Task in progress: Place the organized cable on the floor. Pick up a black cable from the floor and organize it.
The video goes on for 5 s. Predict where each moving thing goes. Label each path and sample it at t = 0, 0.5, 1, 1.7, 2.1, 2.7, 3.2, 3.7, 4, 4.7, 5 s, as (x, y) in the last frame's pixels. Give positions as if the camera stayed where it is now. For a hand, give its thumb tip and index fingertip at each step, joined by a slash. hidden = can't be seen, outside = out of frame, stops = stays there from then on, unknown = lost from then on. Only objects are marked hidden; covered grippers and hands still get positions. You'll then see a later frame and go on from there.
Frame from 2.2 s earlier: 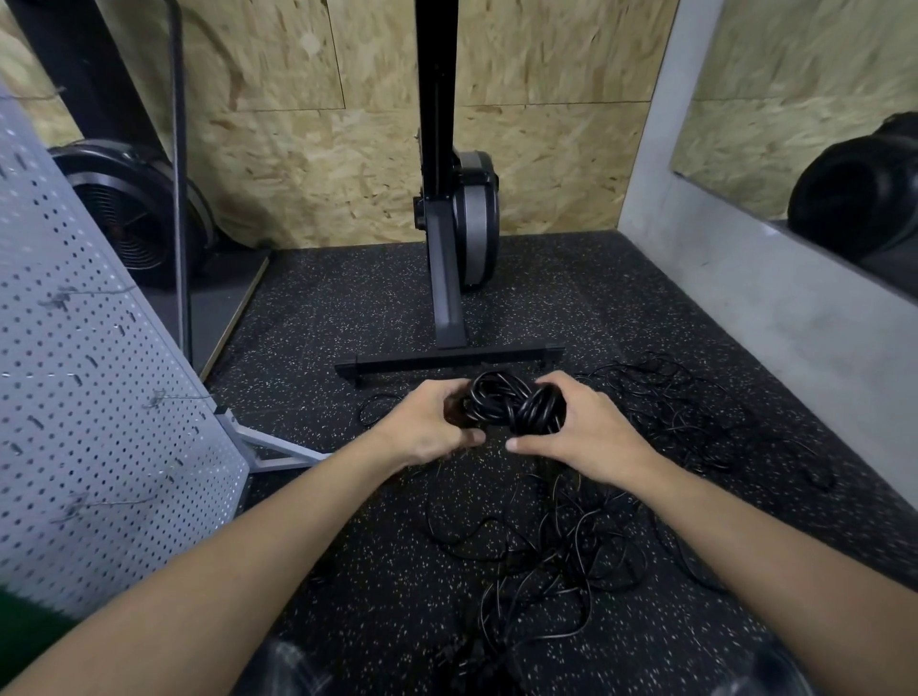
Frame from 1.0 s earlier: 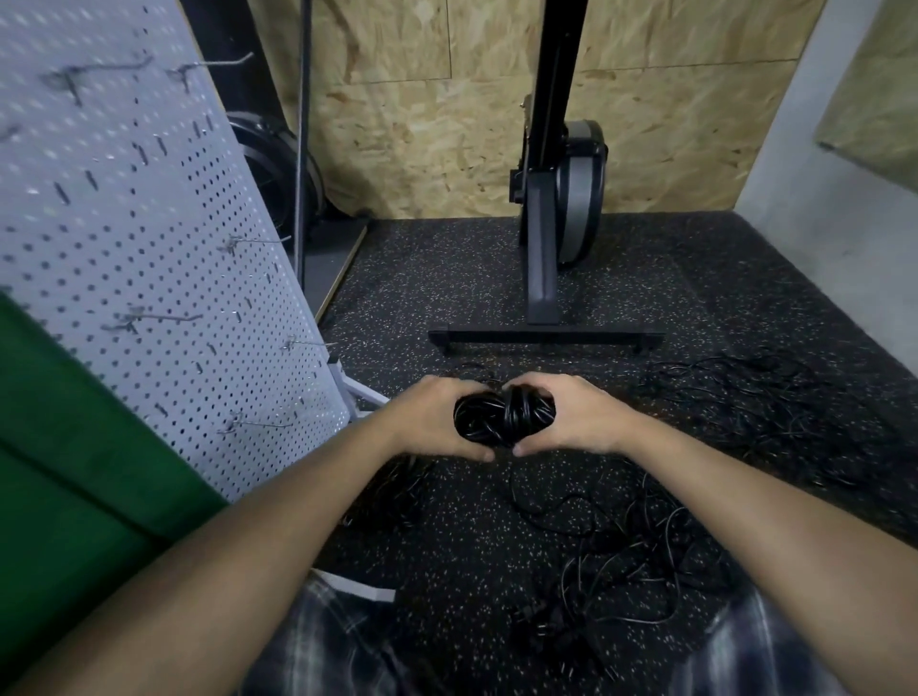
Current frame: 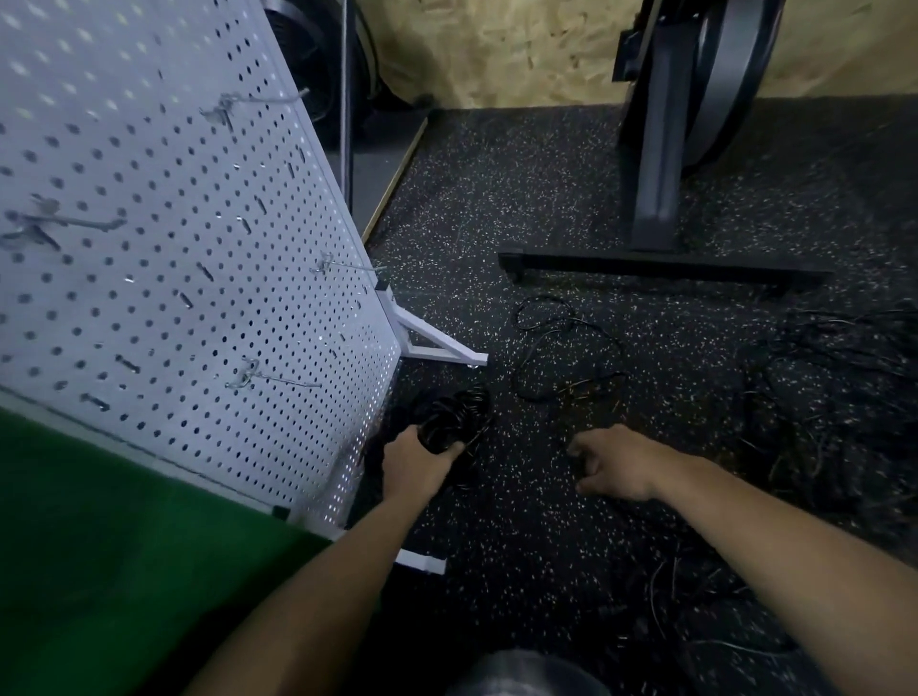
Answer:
bundled black cable: (453, 420) (445, 429) (456, 424) (475, 452) (475, 452) (475, 452) (475, 452) (475, 452) (475, 452) hidden hidden
black power cable: hidden hidden hidden (675, 650) (668, 654) (658, 658) (671, 653) (688, 637) (680, 628) outside outside
left hand: (464, 444)/(434, 438) (459, 452)/(429, 431) (491, 453)/(450, 419) (652, 665)/(676, 614) (643, 664)/(658, 630) (647, 683)/(664, 647) (642, 648)/(658, 633) (696, 656)/(696, 624) (670, 636)/(696, 601) outside outside
right hand: (575, 484)/(570, 449) (589, 511)/(587, 485) (635, 543)/(632, 517) outside/(710, 675) (687, 694)/(690, 666) (670, 638)/(666, 655) (706, 663)/(696, 660) (696, 606)/(673, 620) (688, 611)/(658, 606) outside outside

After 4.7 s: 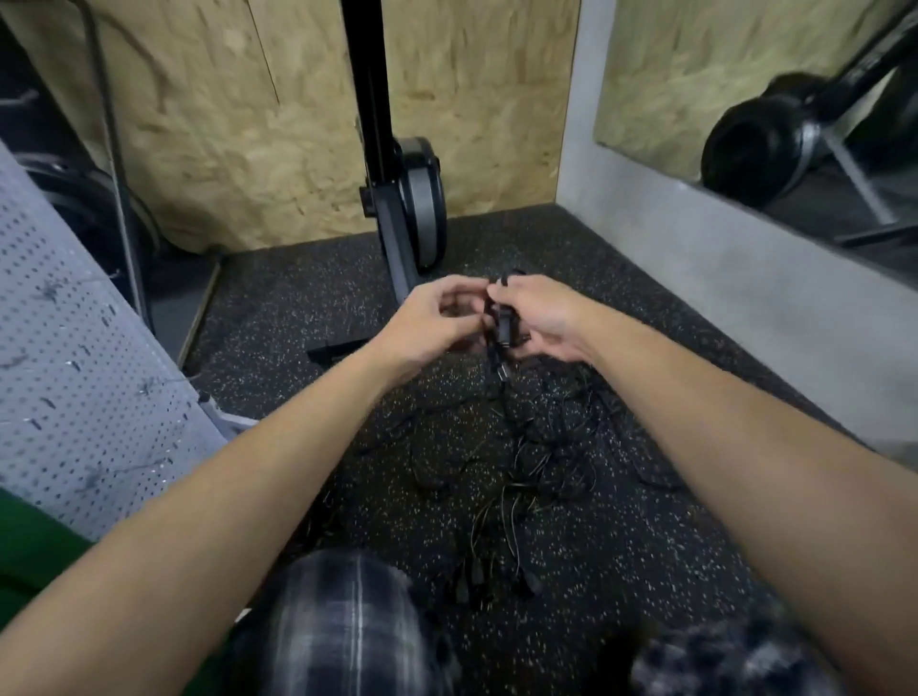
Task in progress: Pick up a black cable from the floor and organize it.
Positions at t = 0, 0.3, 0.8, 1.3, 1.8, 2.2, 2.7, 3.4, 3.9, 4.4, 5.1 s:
black power cable: (501, 324) (505, 290) (483, 315) (468, 264) (442, 237) (450, 263) (502, 271) (472, 318) (460, 318) (460, 296) (462, 314)
left hand: (480, 326)/(490, 295) (481, 287)/(489, 250) (416, 338)/(410, 314) (435, 324)/(422, 301) (430, 289)/(437, 288) (448, 279)/(439, 276) (486, 371)/(482, 377) (459, 306)/(455, 297) (428, 305)/(439, 330) (415, 310)/(430, 318) (425, 314)/(447, 315)
right hand: (490, 289)/(475, 296) (500, 257)/(482, 264) (500, 264)/(484, 290) (501, 273)/(481, 287) (499, 272)/(475, 275) (479, 299)/(462, 303) (505, 268)/(487, 277) (469, 351)/(495, 345) (489, 315)/(507, 329) (499, 305)/(497, 328) (476, 333)/(482, 350)

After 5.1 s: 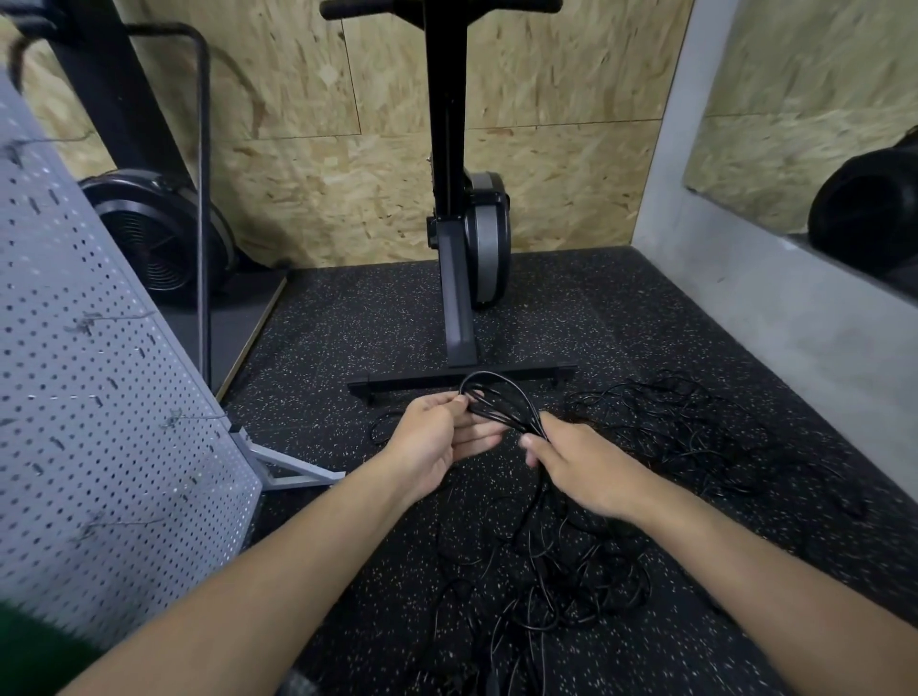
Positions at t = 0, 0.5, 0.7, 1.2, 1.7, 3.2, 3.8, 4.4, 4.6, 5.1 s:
black power cable: (509, 406) (539, 382) (566, 376) (536, 402) (512, 424) (524, 413) (550, 375) (599, 378) (534, 408) (506, 441)
left hand: (465, 399)/(491, 404) (542, 502)/(555, 496) (536, 482)/(532, 491) (527, 421)/(521, 391) (511, 424)/(495, 397) (494, 412)/(496, 424) (519, 494)/(550, 477) (527, 460)/(514, 463) (524, 431)/(508, 419) (506, 428)/(511, 395)
right hand: (523, 434)/(528, 453) (538, 397)/(526, 413) (561, 389)/(556, 412) (556, 402)/(562, 407) (521, 440)/(532, 453) (520, 437)/(532, 464) (533, 392)/(526, 418) (595, 393)/(604, 415) (543, 414)/(547, 434) (516, 452)/(542, 477)

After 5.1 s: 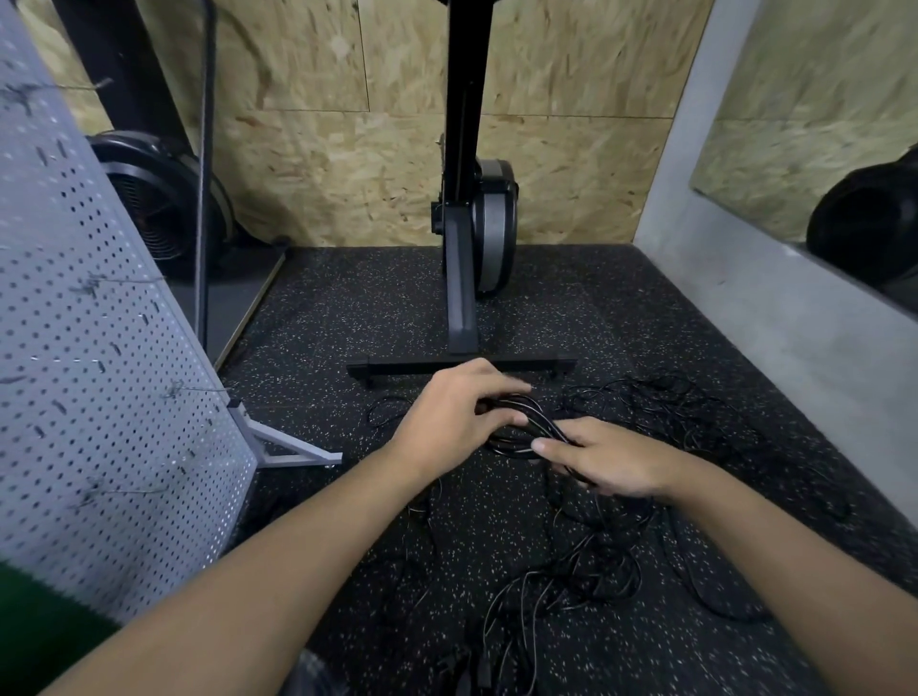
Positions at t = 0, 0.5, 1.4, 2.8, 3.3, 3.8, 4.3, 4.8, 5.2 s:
black power cable: (524, 426) (536, 442) (528, 421) (580, 371) (533, 431) (549, 421) (528, 442) (520, 436) (533, 396)
left hand: (524, 414)/(530, 381) (522, 468)/(556, 401) (519, 457)/(510, 415) (525, 468)/(522, 491) (525, 435)/(506, 405) (534, 421)/(546, 381) (484, 451)/(500, 438) (511, 451)/(501, 433) (478, 405)/(488, 409)
right hand: (533, 438)/(558, 464) (541, 442)/(554, 470) (554, 438)/(572, 444) (572, 382)/(570, 402) (518, 458)/(543, 431) (548, 433)/(566, 455) (540, 466)/(535, 445) (531, 451)/(553, 454) (547, 414)/(570, 437)

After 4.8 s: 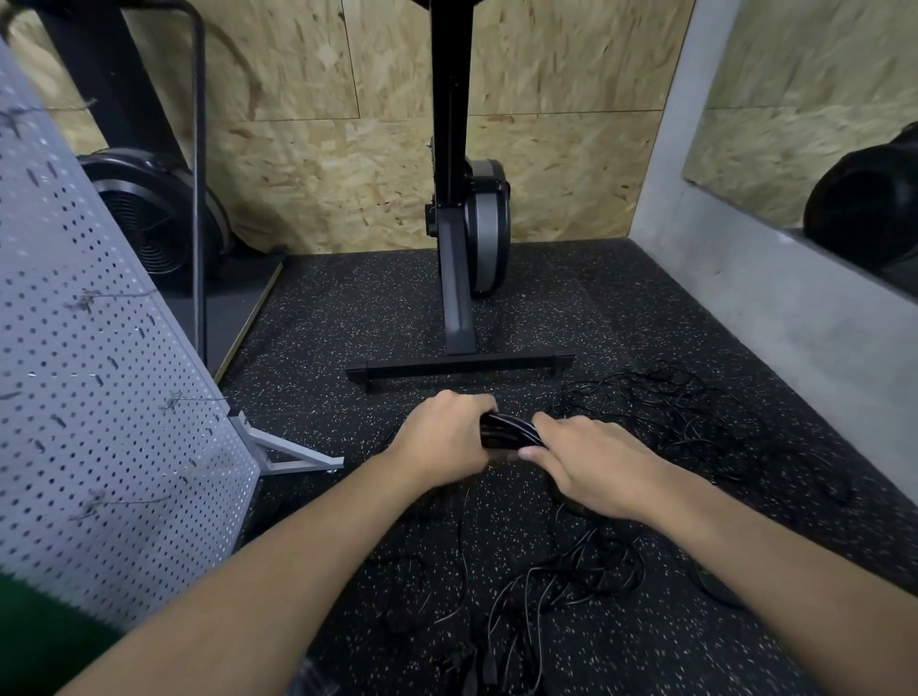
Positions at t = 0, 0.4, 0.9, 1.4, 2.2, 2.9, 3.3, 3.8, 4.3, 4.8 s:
black power cable: (511, 432) (522, 391) (516, 383) (556, 350) (516, 406) (513, 387) (515, 386) (566, 351) (554, 372) (522, 404)
left hand: (504, 447)/(493, 430) (469, 403)/(480, 406) (484, 379)/(497, 383) (520, 499)/(521, 508) (516, 391)/(487, 371) (476, 376)/(494, 382) (479, 375)/(493, 378) (532, 444)/(540, 499) (543, 414)/(523, 404) (533, 402)/(501, 376)
right hand: (521, 446)/(543, 449) (537, 409)/(560, 431) (520, 403)/(516, 418) (551, 361)/(543, 386) (523, 413)/(527, 431) (512, 402)/(518, 399) (514, 407)/(510, 423) (557, 361)/(542, 374) (561, 372)/(565, 398) (529, 419)/(536, 437)

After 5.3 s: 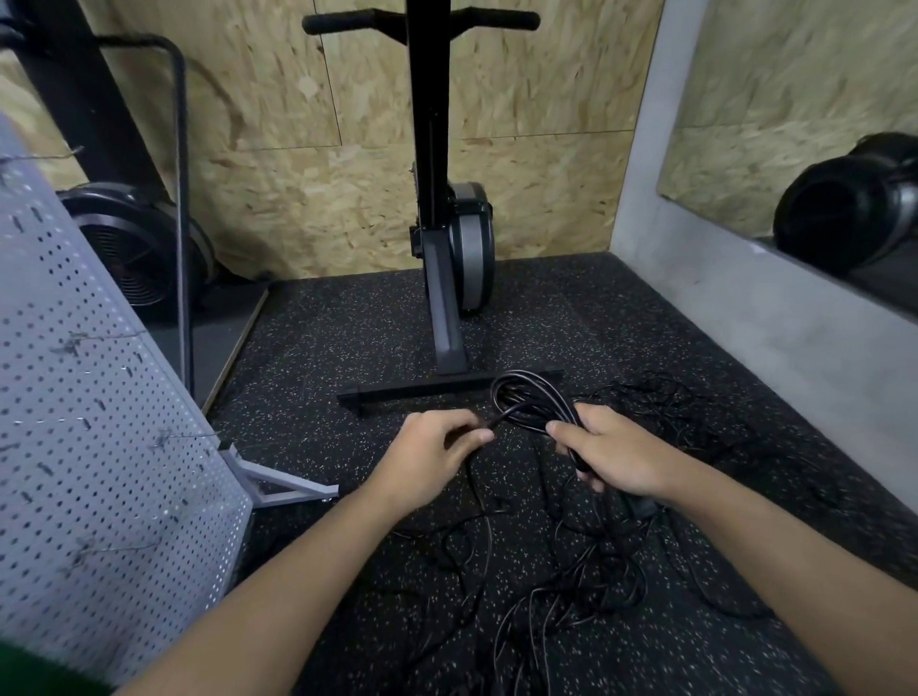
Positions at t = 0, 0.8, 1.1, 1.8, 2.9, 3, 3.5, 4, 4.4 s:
black power cable: (539, 408) (533, 406) (530, 404) (607, 365) (543, 428) (545, 423) (553, 395) (533, 414) (571, 382)
left hand: (489, 430)/(485, 442) (487, 393)/(493, 395) (484, 392)/(489, 399) (497, 517)/(501, 519) (479, 431)/(487, 442) (482, 429)/(489, 440) (523, 425)/(524, 426) (523, 425)/(511, 445) (548, 490)/(551, 489)
right hand: (548, 422)/(556, 445) (529, 423)/(524, 425) (524, 424)/(521, 450) (596, 377)/(597, 397) (552, 441)/(553, 455) (554, 437)/(559, 455) (551, 413)/(542, 423) (525, 433)/(514, 438) (553, 402)/(554, 411)

